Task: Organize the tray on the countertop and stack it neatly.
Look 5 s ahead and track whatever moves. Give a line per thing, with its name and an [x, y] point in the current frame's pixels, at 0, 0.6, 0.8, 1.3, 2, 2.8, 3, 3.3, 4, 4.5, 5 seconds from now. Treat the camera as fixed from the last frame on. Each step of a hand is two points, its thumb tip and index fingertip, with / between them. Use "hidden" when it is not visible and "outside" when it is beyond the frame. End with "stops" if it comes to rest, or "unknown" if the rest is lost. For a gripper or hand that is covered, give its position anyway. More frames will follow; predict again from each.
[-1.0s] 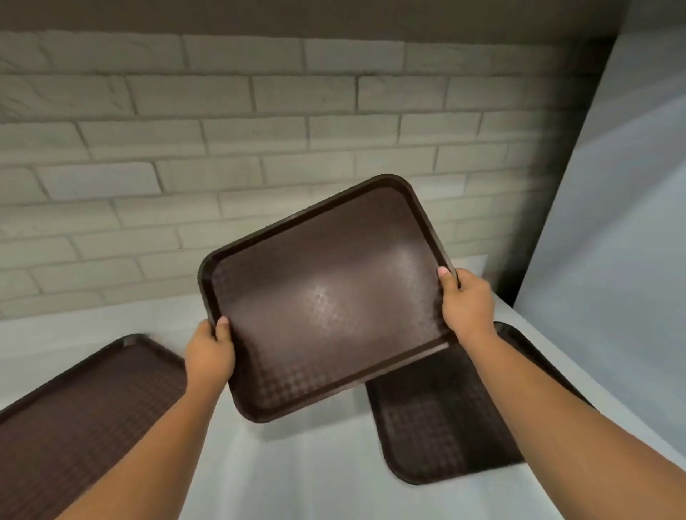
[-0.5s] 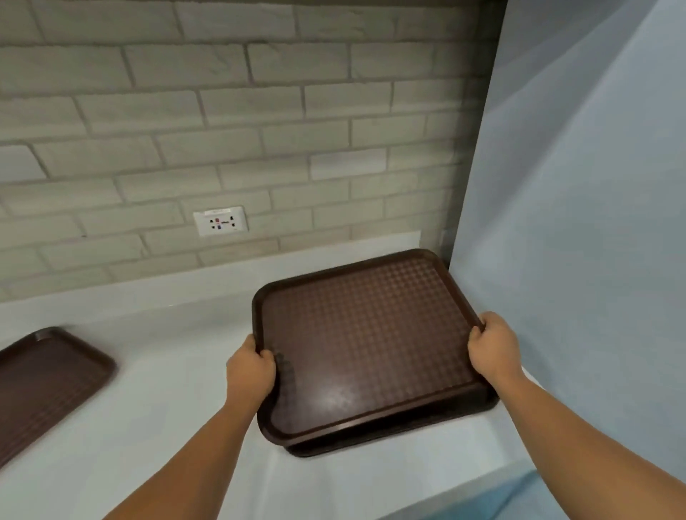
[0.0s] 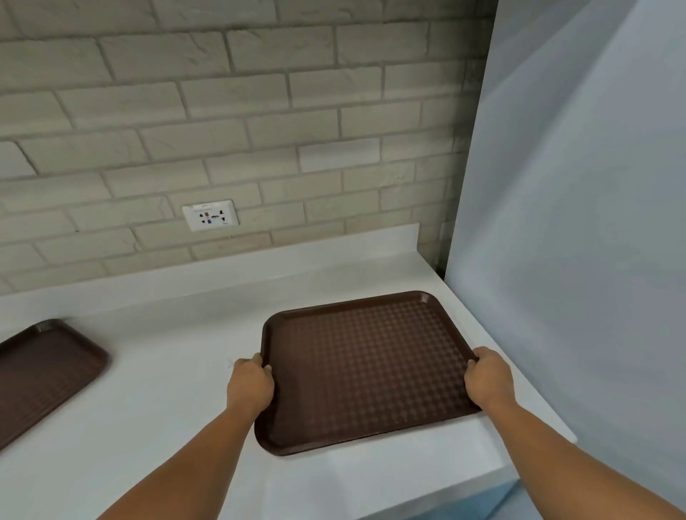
brown plastic tray: [367, 368] [367, 368] [360, 352] [360, 352] [360, 352] [360, 352] [360, 352] [360, 352] hidden hidden hidden
brown plastic tray: [38, 377] [38, 377] [38, 377] [38, 377] outside [78, 337] [156, 322] [272, 324] [362, 362] [370, 354] [375, 322]
left hand: [264, 363]/[261, 364] [255, 354]/[244, 348] [209, 347]/[199, 338] outside outside outside outside/[3, 365] [139, 354]/[152, 345] [258, 385]/[271, 365] [271, 382]/[284, 357] [289, 341]/[293, 320]
right hand: [475, 360]/[470, 360] [433, 347]/[441, 328] [346, 331]/[348, 313] [130, 361]/[138, 345] [97, 361]/[102, 357] [179, 295]/[185, 311] [254, 289]/[259, 309] [375, 307]/[377, 308] [471, 353]/[469, 355] [473, 346]/[468, 349] [467, 313]/[467, 314]

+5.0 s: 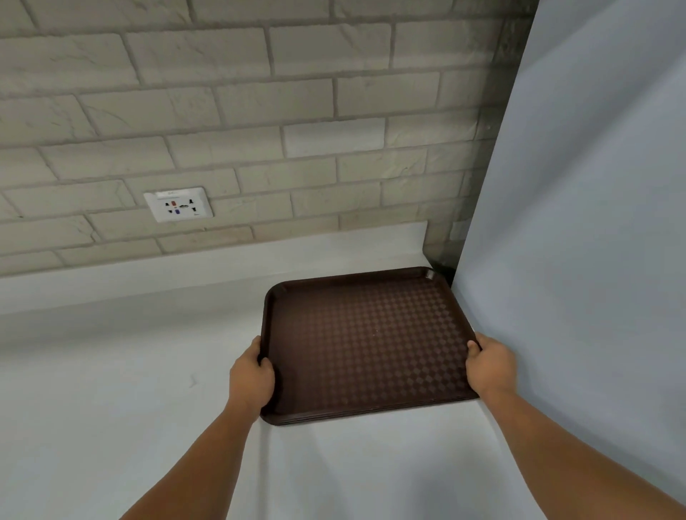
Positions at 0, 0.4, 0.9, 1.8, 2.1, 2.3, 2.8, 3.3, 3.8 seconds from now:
brown plastic tray: [364, 343] [358, 317] [357, 305] [346, 308] [346, 308] [346, 308] [346, 308] hidden hidden
small white scrap: [193, 381] [193, 381] [193, 381] [198, 368] [199, 388] [242, 424] hidden hidden hidden
left hand: [259, 362]/[268, 336] [264, 340]/[273, 313] [264, 327]/[274, 304] [192, 374]/[192, 381] [178, 392]/[194, 398] [229, 425]/[239, 434] outside outside outside
right hand: [475, 342]/[474, 340] [461, 310]/[461, 310] [451, 297]/[451, 298] [319, 349]/[325, 334] [281, 406]/[287, 387] [304, 452]/[308, 429] outside outside outside

